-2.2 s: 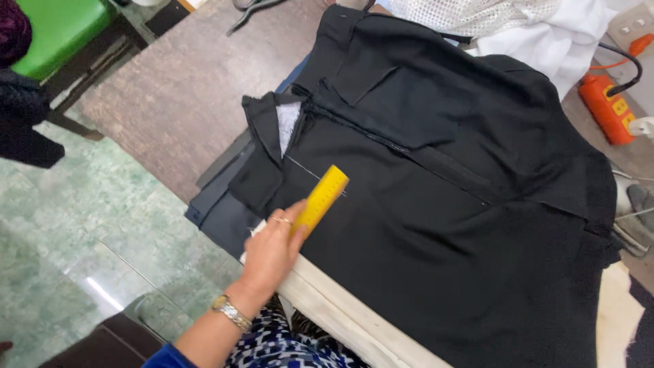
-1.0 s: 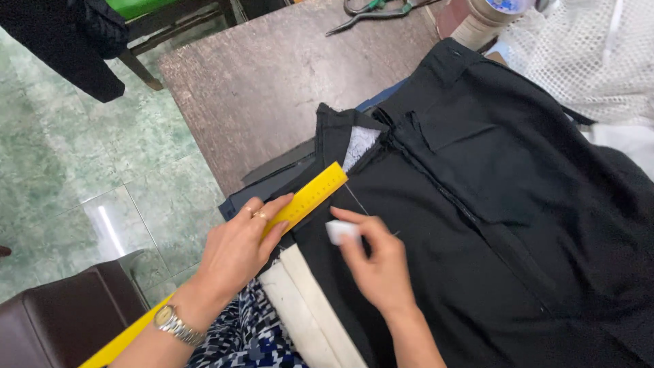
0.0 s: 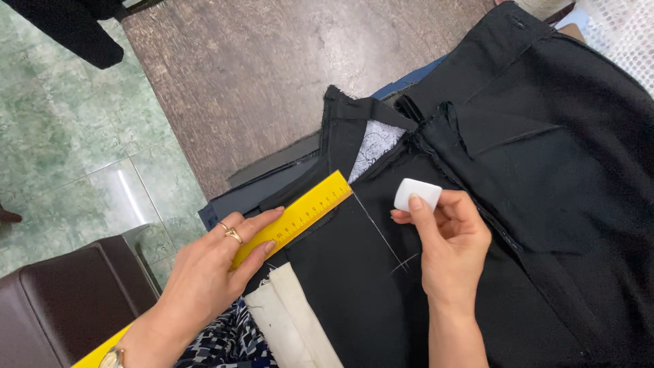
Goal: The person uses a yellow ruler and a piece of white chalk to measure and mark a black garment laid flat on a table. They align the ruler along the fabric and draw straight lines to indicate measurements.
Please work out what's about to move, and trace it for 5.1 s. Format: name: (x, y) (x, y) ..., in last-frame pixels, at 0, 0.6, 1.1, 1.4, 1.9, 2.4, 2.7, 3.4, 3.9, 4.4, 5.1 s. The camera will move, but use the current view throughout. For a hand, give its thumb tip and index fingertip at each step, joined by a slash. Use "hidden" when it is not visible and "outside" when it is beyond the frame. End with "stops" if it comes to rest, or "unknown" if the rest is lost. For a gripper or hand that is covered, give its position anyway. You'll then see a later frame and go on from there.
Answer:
yellow ruler: (291, 222) (287, 225) (286, 224) (287, 223) (290, 221) (122, 165) (353, 207) (411, 315) (446, 345) (450, 345) (453, 350)
white tailor's chalk: (417, 196) (372, 205) (363, 206) (363, 204) (360, 209) (430, 335) (433, 332) outside outside outside outside
left hand: (268, 246)/(278, 209) (267, 247)/(276, 210) (265, 247)/(275, 211) (268, 247)/(277, 210) (269, 249)/(275, 211) outside (341, 200)/(330, 186) (335, 209)/(342, 192) (337, 229)/(352, 213) (334, 228)/(351, 214) (351, 259)/(363, 214)
right hand: (414, 199)/(419, 198) (371, 207)/(371, 215) (361, 206)/(359, 214) (362, 204)/(359, 212) (361, 213)/(363, 222) (426, 338)/(419, 339) (430, 343)/(438, 329) outside outside outside outside

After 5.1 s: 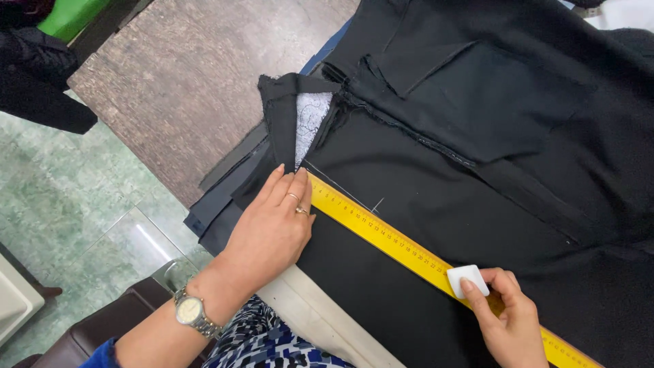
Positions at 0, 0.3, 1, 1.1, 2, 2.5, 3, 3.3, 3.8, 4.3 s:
yellow ruler: (429, 268) (428, 268) (426, 265) (424, 265) (410, 259) (410, 258) (379, 246) (381, 245) (412, 265) (418, 278)
white tailor's chalk: (467, 281) (466, 281) (462, 264) (441, 247) (414, 230) (402, 214) (312, 166) (304, 163) (418, 241) (380, 305)
left hand: (316, 217)/(312, 175) (329, 247)/(344, 203) (328, 241)/(345, 201) (329, 240)/(345, 201) (324, 238)/(344, 202) (322, 241)/(349, 208) (324, 243)/(348, 209) (326, 246)/(350, 212) (323, 239)/(349, 209) (340, 225)/(331, 215)
right hand: (466, 285)/(467, 284) (465, 286)/(465, 284) (463, 267)/(464, 270) (441, 251)/(441, 257) (412, 231)/(413, 233) (402, 216)/(401, 220) (311, 167)/(312, 175) (303, 164)/(309, 171) (415, 244)/(422, 256) (382, 312)/(386, 312)

